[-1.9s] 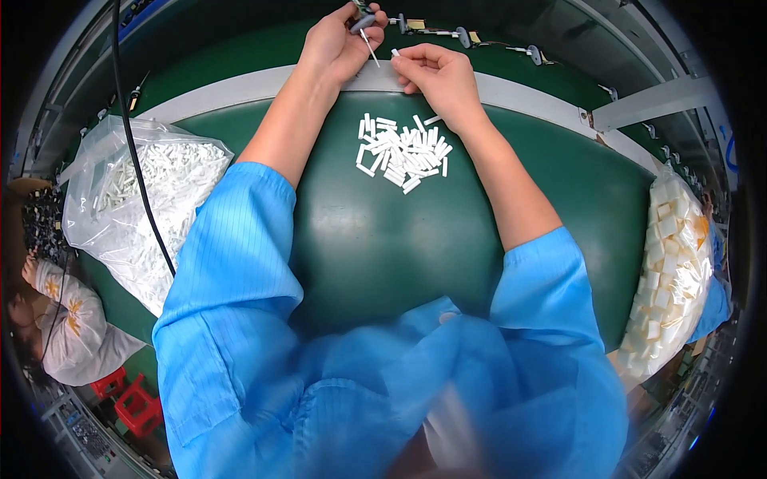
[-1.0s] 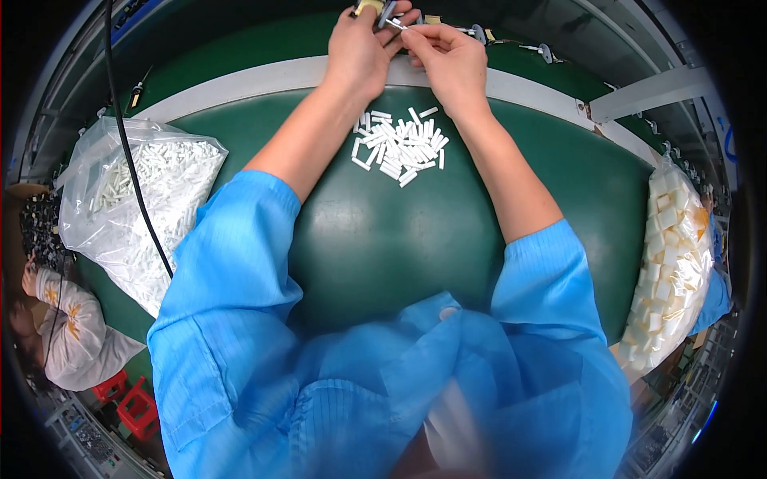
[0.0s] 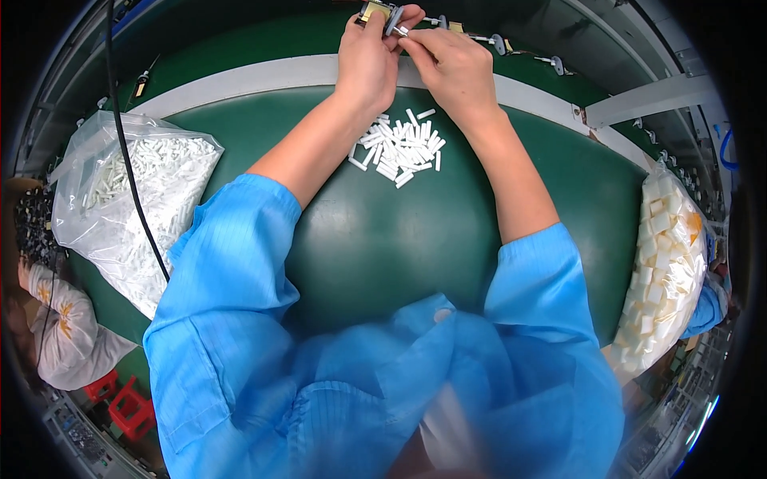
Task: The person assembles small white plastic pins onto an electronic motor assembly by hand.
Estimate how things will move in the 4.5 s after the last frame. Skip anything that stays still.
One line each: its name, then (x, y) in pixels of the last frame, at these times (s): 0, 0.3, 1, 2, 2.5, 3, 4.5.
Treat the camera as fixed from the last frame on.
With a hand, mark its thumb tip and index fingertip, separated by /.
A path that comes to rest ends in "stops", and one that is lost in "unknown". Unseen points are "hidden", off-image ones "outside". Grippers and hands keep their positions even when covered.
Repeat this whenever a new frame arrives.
small motor with grey disc: (381, 16) (389, 1) (518, 56) stops
small motor with grey disc: (141, 83) (141, 83) hidden outside (344, 9) (380, 19) (430, 42)
white plastic pin: (425, 114) (425, 114) (407, 103) (384, 58) (381, 58) (394, 39) hidden
left hand: (375, 13)/(391, 8) outside/(389, 1) (166, 49)/(167, 40) (354, 2)/(347, 6) outside (375, 7)/(385, 10) (340, 2)/outside
right hand: (403, 42)/(411, 29) (423, 100)/(420, 88) (423, 100)/(412, 93) (381, 67)/(385, 60) (377, 66)/(379, 65) (402, 46)/(396, 47) (397, 78)/(393, 64)

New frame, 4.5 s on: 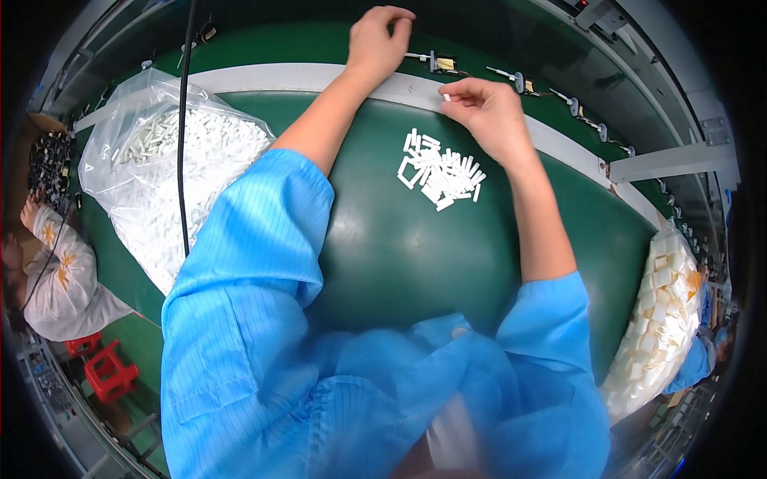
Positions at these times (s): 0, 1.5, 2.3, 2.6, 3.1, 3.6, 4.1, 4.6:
small motor with grey disc: (206, 34) (307, 29) (462, 42) (424, 39) (426, 40) (441, 46) (453, 46) (464, 45)
white plastic pin: (447, 97) (432, 82) (440, 73) (434, 81) (432, 83) (441, 79) (459, 60) (461, 62)
left hand: (403, 19)/(403, 11) (304, 21)/(320, 13) (451, 21)/(457, 25) (412, 19)/(423, 24) (410, 15)/(419, 20) (421, 20)/(431, 25) (441, 37)/(455, 37) (447, 33)/(459, 37)
right hand: (446, 105)/(444, 91) (437, 90)/(437, 82) (437, 82)/(438, 74) (433, 90)/(434, 87) (433, 92)/(433, 92) (436, 88)/(435, 87) (463, 71)/(462, 69) (458, 77)/(464, 70)

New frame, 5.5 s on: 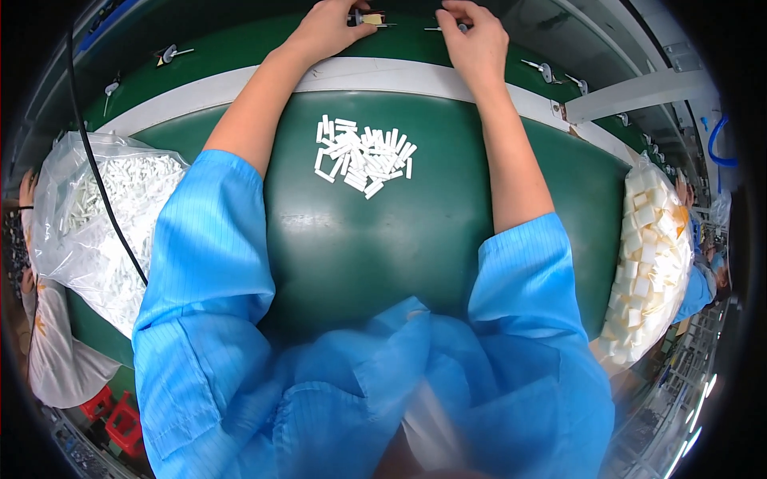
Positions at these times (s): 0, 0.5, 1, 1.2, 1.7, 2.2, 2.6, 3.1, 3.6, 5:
small motor with grey disc: (464, 26) (486, 37) (519, 56) stops
small motor with grey disc: (366, 18) (360, 19) (415, 25) stops
small motor with grey disc: (167, 55) (167, 55) (167, 55) (213, 29) (296, 1) (333, 20) (327, 15) (364, 14) (384, 11) (378, 15)
small motor with grey disc: (111, 87) (111, 87) (111, 87) (111, 87) (111, 87) (111, 87) (111, 87) (111, 87) (111, 87) (313, 18)
white plastic pin: hidden hidden hidden hidden hidden (365, 69) (363, 60) (389, 28) (379, 34) hidden
left hand: (373, 25)/outside (381, 26)/outside outside (214, 4)/(197, 18) outside (327, 9)/(337, 8) (322, 0)/(332, 1) (364, 10)/(381, 9) outside/(388, 0) outside
right hand: (440, 13)/(446, 0) (434, 1)/outside (390, 58)/(388, 54) (389, 59)/(386, 55) (346, 125)/(344, 118) (367, 78)/(367, 70) (363, 69)/(367, 67) (393, 39)/(391, 38) (378, 47)/(382, 37) (324, 226)/(316, 218)

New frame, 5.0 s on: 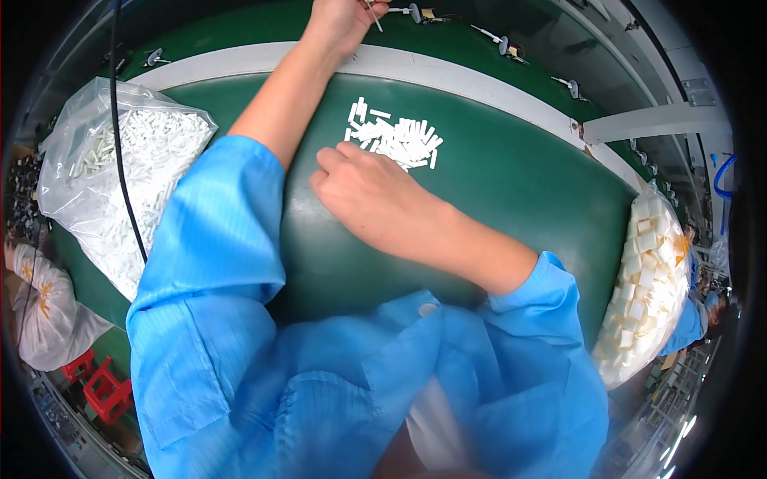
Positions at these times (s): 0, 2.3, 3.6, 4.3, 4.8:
small motor with grey disc: (369, 4) (499, 48) stops
small motor with grey disc: (153, 57) (153, 57) (384, 4) (432, 10) (405, 7)
white plastic pin: hidden hidden (400, 41) (422, 30) hidden
left hand: outside outside outside (414, 4)/(419, 7) outside
right hand: (345, 200)/(338, 192) (394, 111)/(397, 110) (400, 52)/(398, 52) (413, 45)/(422, 36) (370, 115)/(360, 103)

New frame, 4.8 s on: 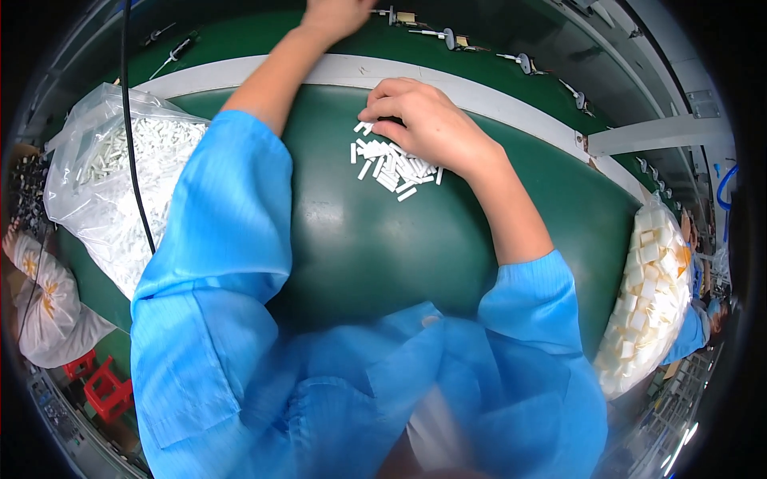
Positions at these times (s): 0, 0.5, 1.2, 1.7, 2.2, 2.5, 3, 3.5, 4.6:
small motor with grey disc: (179, 50) (224, 9) (382, 19) (386, 20) (406, 25) (428, 26) (424, 25) (419, 23) (435, 38)
white plastic pin: hidden (375, 122) (403, 64) (399, 62) (424, 42) (420, 45) (438, 44) hidden hidden
left hand: outside (213, 18)/(207, 16) (377, 2)/(387, 4) (386, 6)/(396, 8) (403, 21)/(428, 23) (422, 7)/(436, 11) (415, 16)/(435, 21) outside/(425, 2) outside
right hand: (376, 127)/(366, 115) (377, 126)/(373, 120) (401, 73)/(401, 74) (401, 68)/(399, 70) (425, 50)/(431, 44) (419, 58)/(427, 49) (428, 46)/(443, 35) (419, 56)/(424, 42) (396, 82)/(392, 74)

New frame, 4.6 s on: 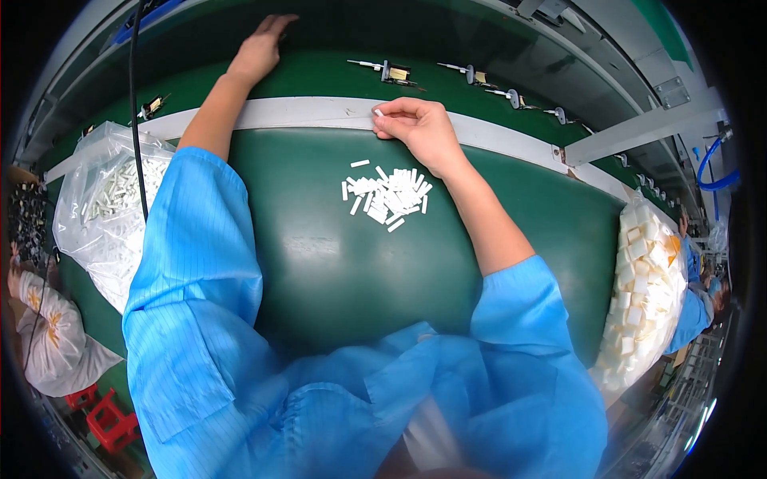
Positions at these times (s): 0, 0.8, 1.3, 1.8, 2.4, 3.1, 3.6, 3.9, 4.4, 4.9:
small motor with grey disc: hidden (389, 63) (367, 61) (403, 83) (372, 65) (396, 71) stops
small motor with grey disc: (150, 108) (150, 108) (150, 108) (150, 108) (150, 108) (187, 94) (372, 76) (361, 73) (366, 76) (379, 84)
white plastic pin: (379, 113) (380, 96) (369, 102) (395, 83) hidden hidden hidden hidden hidden hidden
white plastic pin: (360, 163) (360, 163) (360, 163) (354, 166) (347, 169) (364, 119) (375, 102) (371, 108) (374, 107) (390, 84)
left hand: (269, 40)/(284, 15) (362, 47)/(368, 47) (349, 44)/(358, 45) (373, 65)/(392, 63) (365, 52)/(357, 48) (189, 84)/(190, 78) (351, 37)/(358, 38) (346, 43)/(355, 43) (349, 41)/(356, 41) (366, 59)/(379, 54)
right hand: (373, 120)/(370, 113) (379, 103)/(378, 103) (373, 110)/(374, 111) (396, 91)/(400, 83) (354, 164)/(352, 155) (362, 122)/(361, 110) (372, 109)/(376, 106) (371, 115)/(375, 112) (370, 114)/(374, 113) (394, 89)/(396, 85)

